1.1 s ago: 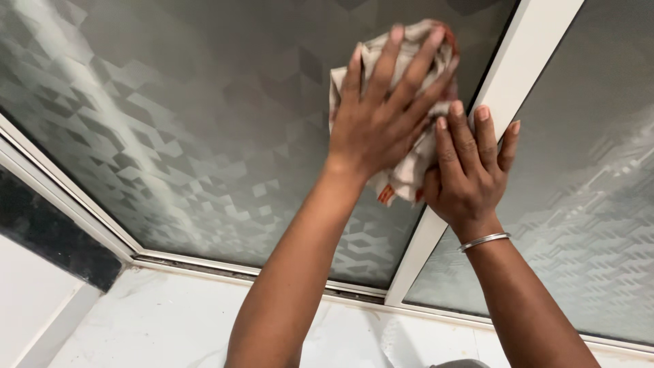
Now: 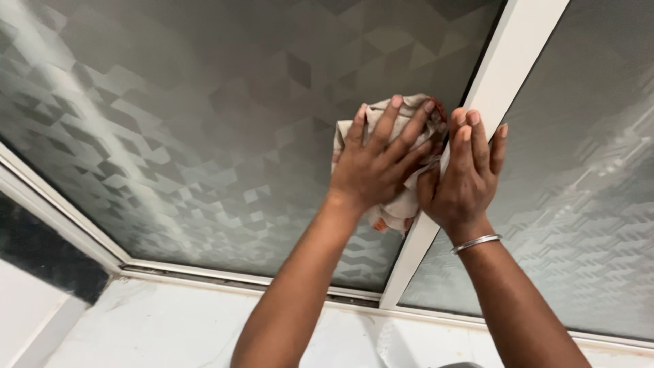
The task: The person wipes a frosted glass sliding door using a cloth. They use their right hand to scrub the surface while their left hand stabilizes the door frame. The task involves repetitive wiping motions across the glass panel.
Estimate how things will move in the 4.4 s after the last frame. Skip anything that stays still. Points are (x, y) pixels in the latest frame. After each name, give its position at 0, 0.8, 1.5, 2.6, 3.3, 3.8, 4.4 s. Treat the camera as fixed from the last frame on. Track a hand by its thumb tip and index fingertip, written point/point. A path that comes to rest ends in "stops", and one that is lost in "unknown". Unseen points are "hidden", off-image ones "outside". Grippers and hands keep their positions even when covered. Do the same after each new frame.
beige cloth with orange trim: (390, 158) (270, 105) (370, 159) (380, 223) (375, 207) (279, 133) (364, 109)
left hand: (429, 152)/(444, 118) (266, 82)/(227, 51) (395, 158)/(395, 117) (412, 210)/(422, 187) (404, 199)/(410, 174) (285, 116)/(254, 88) (398, 95)/(402, 45)
right hand: (445, 156)/(467, 121) (452, 158)/(465, 121) (453, 159)/(455, 122) stops

